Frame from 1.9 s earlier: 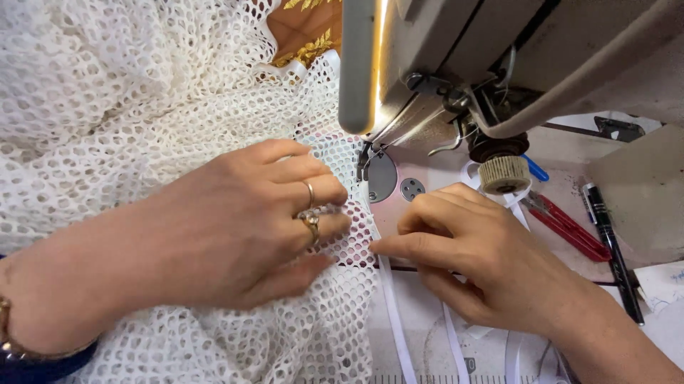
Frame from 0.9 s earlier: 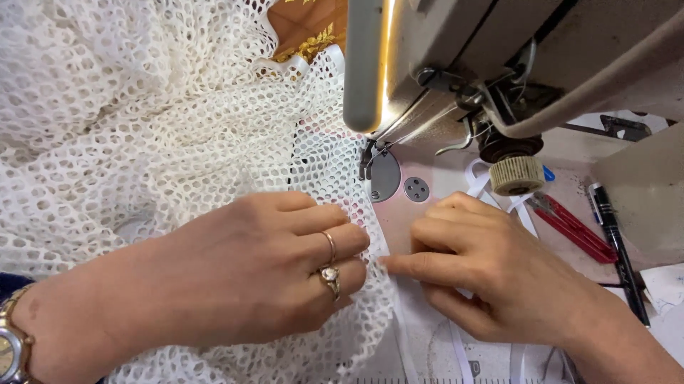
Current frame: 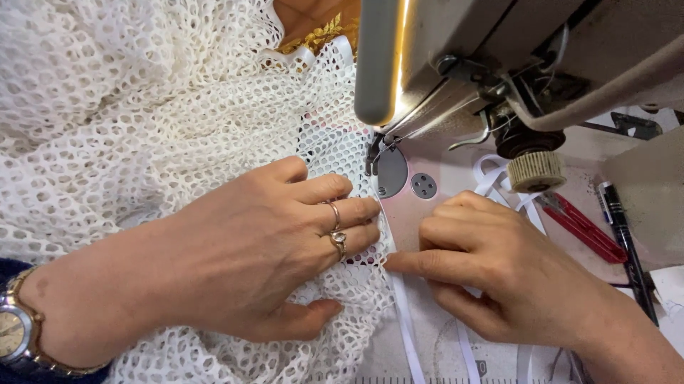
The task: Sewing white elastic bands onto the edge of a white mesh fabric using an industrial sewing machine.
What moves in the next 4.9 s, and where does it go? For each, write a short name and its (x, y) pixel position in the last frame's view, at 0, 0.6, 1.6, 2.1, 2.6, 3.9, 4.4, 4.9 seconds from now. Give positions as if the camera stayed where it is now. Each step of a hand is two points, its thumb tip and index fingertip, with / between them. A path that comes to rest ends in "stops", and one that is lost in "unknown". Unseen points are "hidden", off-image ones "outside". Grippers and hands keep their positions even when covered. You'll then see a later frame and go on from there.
left hand: (338, 316)/(359, 243) (337, 312)/(362, 240) (328, 313)/(348, 253) (327, 314)/(361, 245) (327, 315)/(352, 248) (323, 323)/(366, 249) (324, 322)/(370, 251) (323, 323)/(373, 252)
right hand: (416, 272)/(386, 266) (420, 272)/(387, 265) (422, 273)/(386, 265) (422, 274)/(386, 265) (421, 274)/(385, 266) (420, 275)/(386, 266) (433, 252)/(401, 256) (418, 252)/(388, 251)

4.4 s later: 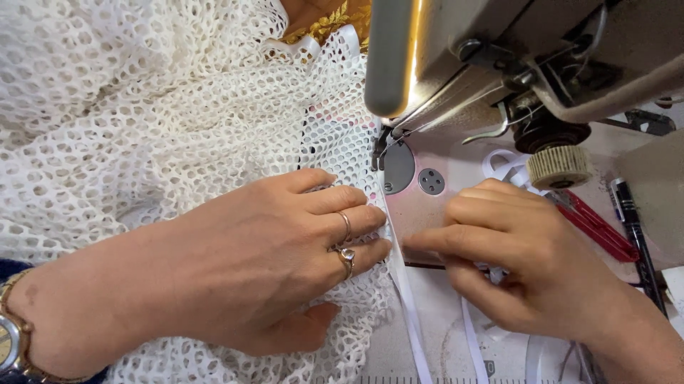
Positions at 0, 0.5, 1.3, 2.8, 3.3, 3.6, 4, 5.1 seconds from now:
white mesh fabric: (200, 139) (199, 139) (196, 136) (185, 120) (191, 116) (192, 116) (193, 118) (163, 108)
white elastic band: (402, 279) (398, 279) (397, 277) (395, 268) (397, 268) (395, 268) (396, 269) (393, 263)
left hand: (328, 321)/(376, 249) (327, 321)/(379, 249) (355, 279)/(370, 225) (345, 278)/(374, 222) (342, 278)/(378, 220) (341, 256)/(373, 213) (340, 257)/(375, 211) (340, 199)/(362, 169)
right hand: (441, 251)/(408, 254) (426, 250)/(394, 249) (425, 255)/(391, 244) (411, 207)/(383, 181) (411, 210)/(385, 190) (408, 208)/(382, 182) (409, 213)/(384, 192) (413, 221)/(385, 196)

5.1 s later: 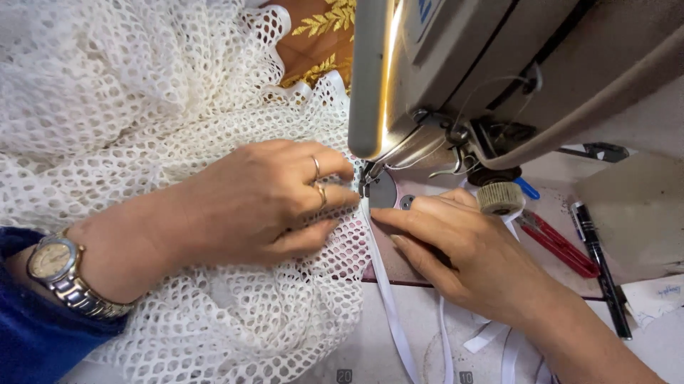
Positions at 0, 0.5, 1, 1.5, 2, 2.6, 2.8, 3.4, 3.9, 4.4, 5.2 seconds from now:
white mesh fabric: (182, 144) (123, 138) (120, 191) (158, 174) (204, 201) (200, 193) (204, 205) (156, 165) (193, 156) (196, 161) (186, 165)
white elastic band: (382, 277) (378, 289) (387, 356) (406, 281) (396, 263) (394, 262) (395, 260) (398, 264) (402, 277) (396, 290) (390, 291)
left hand: (334, 220)/(353, 193) (282, 298)/(295, 218) outside/(227, 347) (368, 284)/(371, 230) (319, 107)/(297, 99) (231, 64)/(245, 70) (310, 126)/(331, 107) (347, 242)/(336, 234) (356, 251)/(333, 260) (331, 271)/(362, 242) (322, 271)/(336, 251)
right hand: (398, 239)/(373, 217) (406, 309)/(410, 299) outside/(363, 366) (423, 289)/(411, 289) (412, 272)/(389, 263) (413, 272)/(392, 266) (412, 273)/(391, 265) (417, 261)/(397, 257) (421, 270)/(388, 259) (404, 286)/(384, 273) (399, 289)/(376, 267)

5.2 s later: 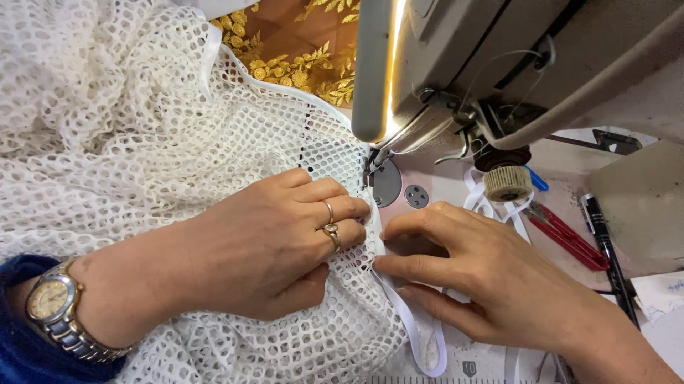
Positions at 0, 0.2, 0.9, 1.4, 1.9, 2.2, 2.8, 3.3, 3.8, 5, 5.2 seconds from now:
white elastic band: (389, 290) (388, 289) (390, 288) (386, 275) stops
left hand: (319, 269)/(334, 249) (324, 271)/(358, 237) (324, 271)/(358, 245) (322, 276)/(369, 242) (324, 279)/(362, 243) (325, 280)/(356, 244) (325, 274)/(357, 243) (338, 263)/(341, 249) (355, 259)/(323, 259) (335, 264)/(362, 233) (337, 265)/(359, 233)
right hand: (397, 288)/(375, 266) (399, 290)/(376, 267) (399, 288)/(375, 269) (407, 247)/(376, 232) (401, 251)/(376, 234) (401, 251)/(376, 234) (398, 253)/(370, 231) (396, 253)/(369, 231) (395, 257)/(365, 233) (399, 225)/(374, 202) (401, 223)/(377, 203)

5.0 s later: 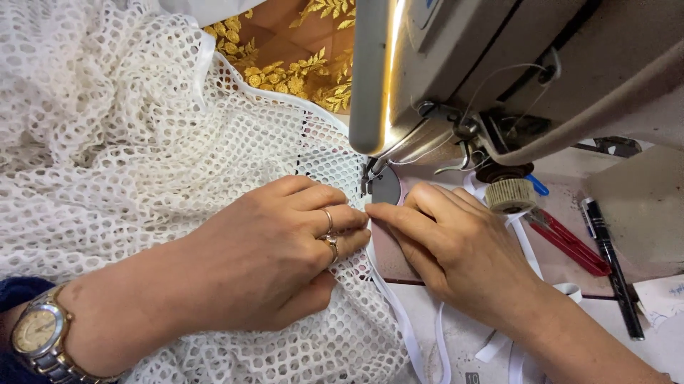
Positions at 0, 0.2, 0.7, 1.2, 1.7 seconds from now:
white elastic band: (385, 288) (386, 288) (387, 286) (391, 284) (397, 279)
left hand: (331, 275)/(359, 242) (334, 276)/(356, 243) (331, 271)/(366, 236) (331, 262)/(368, 227) (328, 243)/(368, 210)

